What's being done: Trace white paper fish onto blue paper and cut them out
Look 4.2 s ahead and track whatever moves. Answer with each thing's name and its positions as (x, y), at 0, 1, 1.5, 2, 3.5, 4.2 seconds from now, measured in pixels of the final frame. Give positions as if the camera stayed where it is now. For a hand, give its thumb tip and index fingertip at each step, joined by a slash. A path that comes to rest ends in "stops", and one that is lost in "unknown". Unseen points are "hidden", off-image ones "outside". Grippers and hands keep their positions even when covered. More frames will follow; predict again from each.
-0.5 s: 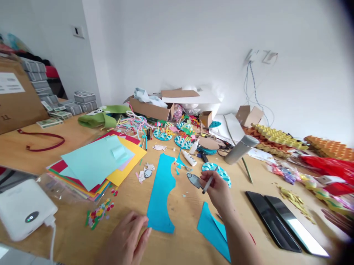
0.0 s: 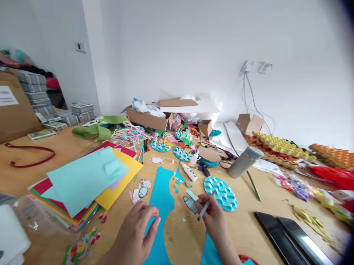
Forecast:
gray pen: (204, 209) (186, 184) (160, 160) (162, 163) (138, 194) (138, 186)
black-outlined paper fish: (191, 205) (176, 183) (156, 161) stops
left hand: (156, 218)/(159, 217) (149, 219)/(157, 217) unknown
right hand: (195, 200)/(199, 199) (179, 178)/(179, 177) (160, 158)/(157, 156) (159, 160)/(157, 159) (135, 195)/(134, 190) (133, 184)/(136, 184)

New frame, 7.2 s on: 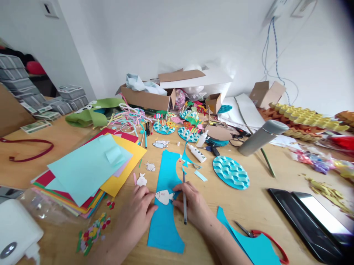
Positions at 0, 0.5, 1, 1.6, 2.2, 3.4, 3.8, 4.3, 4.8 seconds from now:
gray pen: (184, 198) (184, 198) (185, 198) (184, 198) (184, 198) (207, 194) (210, 194) (194, 193) (182, 196)
larger white paper fish with pointed head: (164, 197) (164, 197) (164, 197) (165, 197) (165, 197) (184, 199) (191, 200) hidden hidden
small rounded white paper fish: (142, 180) (142, 180) (142, 180) (142, 180) (142, 180) (142, 182) (140, 179) (163, 200) (164, 197)
left hand: (153, 204)/(159, 199) (154, 203)/(159, 198) (153, 203)/(159, 197) (153, 203)/(159, 196) (153, 202)/(159, 195) (144, 185)/(143, 182) (141, 183)/(142, 185) (158, 192)/(160, 200) (150, 190)/(157, 188)
right hand: (176, 201)/(174, 193) (179, 202)/(175, 194) (178, 201)/(175, 195) (177, 200)/(175, 194) (179, 200)/(175, 195) (195, 199)/(195, 194) (203, 200)/(200, 195) (181, 192)/(182, 189) (173, 195)/(173, 193)

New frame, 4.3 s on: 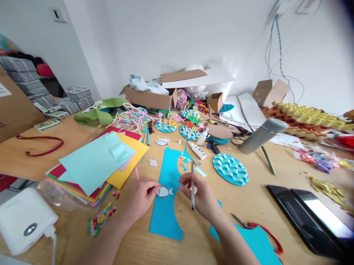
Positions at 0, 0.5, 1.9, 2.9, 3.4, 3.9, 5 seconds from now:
gray pen: (192, 186) (181, 189) (180, 203) (178, 200) (188, 193) (185, 199) (187, 200)
left hand: (159, 185)/(161, 192) (152, 183)/(159, 182) (159, 209)/(165, 196) (159, 204)/(166, 198) (160, 204)/(168, 196) (160, 203)/(167, 193) (159, 204)/(168, 193)
right hand: (181, 185)/(182, 182) (174, 188)/(174, 186) (177, 196)/(170, 199) (177, 194)/(166, 191) (184, 188)/(179, 191) (179, 191)/(176, 196) (182, 191)/(180, 197)

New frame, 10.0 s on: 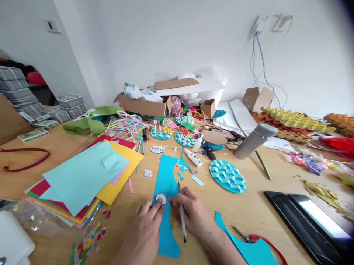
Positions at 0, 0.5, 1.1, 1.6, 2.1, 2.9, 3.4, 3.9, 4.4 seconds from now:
gray pen: (182, 213) (183, 212) (183, 214) (190, 198) (171, 182) (166, 183) stops
left hand: (151, 222)/(166, 206) (153, 222)/(167, 204) (156, 224)/(168, 203) (161, 223)/(168, 203) (164, 223)/(167, 203) (166, 220)/(167, 207) stops
right hand: (179, 205)/(173, 209) (179, 204)/(174, 209) (179, 205)/(173, 210) (176, 189)/(170, 188) (158, 179)/(160, 186) stops

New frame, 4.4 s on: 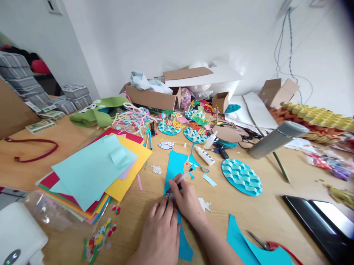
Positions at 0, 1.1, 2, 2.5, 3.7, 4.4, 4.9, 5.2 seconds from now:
gray pen: (178, 182) (182, 179) (184, 179) (185, 179) (186, 178) (186, 177) (191, 182) (193, 182)
right hand: (171, 179)/(172, 188) (173, 179)/(176, 188) (175, 178)/(178, 188) (173, 182)/(175, 186) (176, 179)/(178, 186) (175, 180)/(178, 187) (178, 183)/(179, 189) (179, 183)/(181, 189)

